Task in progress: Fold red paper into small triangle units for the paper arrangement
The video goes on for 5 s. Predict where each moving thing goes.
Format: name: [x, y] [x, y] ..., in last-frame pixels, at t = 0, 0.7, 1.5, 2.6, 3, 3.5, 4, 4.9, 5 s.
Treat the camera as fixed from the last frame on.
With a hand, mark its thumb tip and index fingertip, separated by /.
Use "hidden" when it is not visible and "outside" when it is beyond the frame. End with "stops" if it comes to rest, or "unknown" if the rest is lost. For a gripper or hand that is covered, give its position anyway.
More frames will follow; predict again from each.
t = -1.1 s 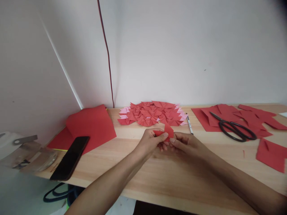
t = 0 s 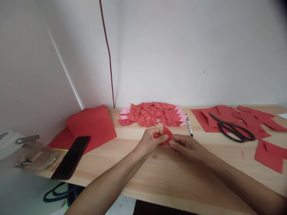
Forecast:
small folded red paper piece: [166, 134] [164, 135] [165, 133] [165, 132] [171, 139] [166, 136] [167, 137] [164, 142] [164, 143]
right hand: [168, 143]/[174, 150] [169, 142]/[173, 150] [170, 139]/[174, 148] [171, 140]/[173, 145] [172, 142]/[176, 146] [173, 142]/[177, 145] [173, 141]/[177, 145] [170, 142]/[177, 148] [170, 142]/[176, 148]

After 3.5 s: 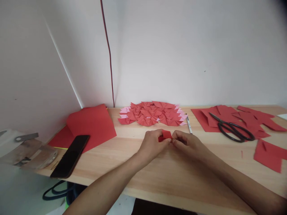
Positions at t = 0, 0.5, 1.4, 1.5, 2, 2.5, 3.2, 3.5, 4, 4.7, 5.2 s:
small folded red paper piece: [166, 135] [167, 137] [164, 141] [164, 142] [164, 137] [164, 136] [165, 134] stops
left hand: [169, 139]/[170, 140] [168, 139]/[171, 144] [172, 138]/[169, 138] [171, 136]/[168, 138] [173, 138]/[169, 140] [172, 138]/[169, 143] [170, 141]/[167, 146] [168, 140]/[165, 144] [172, 142]/[169, 144] [173, 141]/[168, 144] [174, 140]/[170, 139]

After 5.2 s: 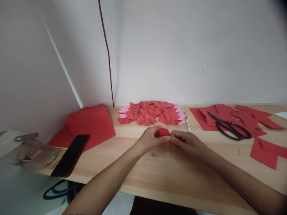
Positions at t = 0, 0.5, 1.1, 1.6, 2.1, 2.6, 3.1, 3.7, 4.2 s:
small folded red paper piece: [164, 133] [162, 140] [163, 135] [161, 141] [161, 140] [162, 139] [163, 135] stops
left hand: [172, 138]/[168, 138] [171, 136]/[168, 136] [170, 136]/[168, 137] [171, 137]/[166, 139] [170, 138]/[165, 138] [171, 137]/[165, 140] [172, 137]/[167, 142] stops

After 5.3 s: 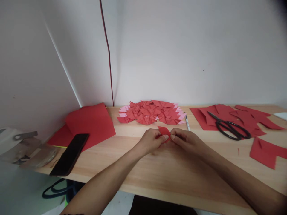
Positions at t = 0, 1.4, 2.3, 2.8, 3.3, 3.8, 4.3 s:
small folded red paper piece: [165, 133] [163, 134] [164, 133] [163, 135] [162, 141] [163, 136] [165, 132]
left hand: [169, 138]/[164, 144] [172, 138]/[164, 145] [171, 140]/[167, 145] [173, 140]/[168, 138] [169, 134]/[167, 137] [170, 139]/[165, 137] [171, 139]/[167, 140]

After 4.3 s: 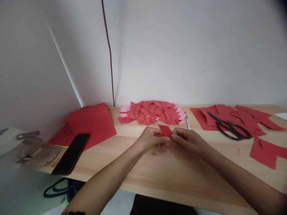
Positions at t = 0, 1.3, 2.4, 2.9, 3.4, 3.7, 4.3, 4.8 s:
small folded red paper piece: [165, 131] [163, 124] [167, 127] [168, 128] stops
left hand: [172, 139]/[167, 140] [169, 131]/[169, 132] [171, 133]/[168, 135] [171, 132]/[167, 137] [172, 135]/[170, 138] [174, 139]/[170, 138] [171, 136]/[169, 136] [171, 135]/[169, 136]
right hand: [171, 136]/[177, 143] [175, 135]/[170, 134] [176, 133]/[172, 132] [175, 135]/[174, 135] [175, 135]/[175, 137] [175, 136]/[176, 138] [173, 135]/[173, 133] [175, 132]/[175, 132]

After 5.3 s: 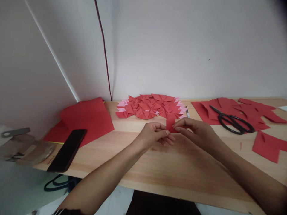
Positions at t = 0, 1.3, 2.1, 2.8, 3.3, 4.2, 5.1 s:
left hand: [174, 133]/[171, 133] [174, 134]/[172, 135] [172, 136]/[170, 137] [173, 134]/[167, 138] [171, 133]/[168, 137] [165, 135]/[168, 136] [168, 136]/[168, 139]
right hand: [176, 128]/[176, 130] [174, 129]/[178, 135] [172, 136]/[170, 136] [172, 131]/[176, 136] [173, 132]/[176, 136] [173, 130]/[175, 135] [172, 133]/[170, 135]

